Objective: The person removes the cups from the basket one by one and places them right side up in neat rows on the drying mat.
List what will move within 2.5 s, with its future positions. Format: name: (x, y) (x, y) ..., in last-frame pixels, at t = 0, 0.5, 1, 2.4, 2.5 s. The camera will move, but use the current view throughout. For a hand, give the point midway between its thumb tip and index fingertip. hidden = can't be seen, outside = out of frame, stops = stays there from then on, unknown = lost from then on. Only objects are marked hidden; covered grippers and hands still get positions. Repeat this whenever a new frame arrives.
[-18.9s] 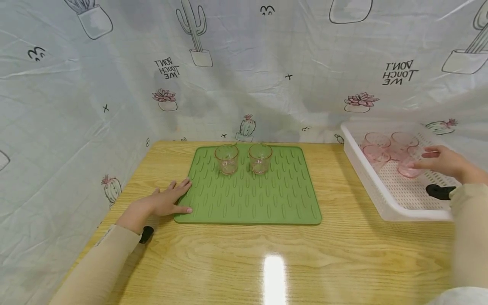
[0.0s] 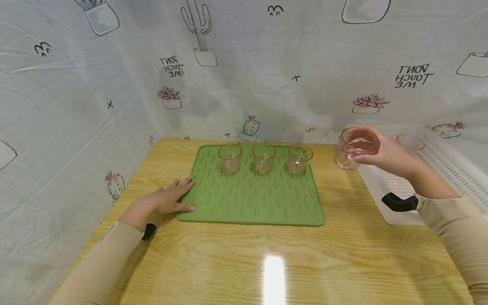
pink glass cup: (355, 148) (340, 151) (323, 154) (275, 171) (271, 172)
right hand: (349, 146) (333, 149) (316, 151) (268, 170) (265, 171)

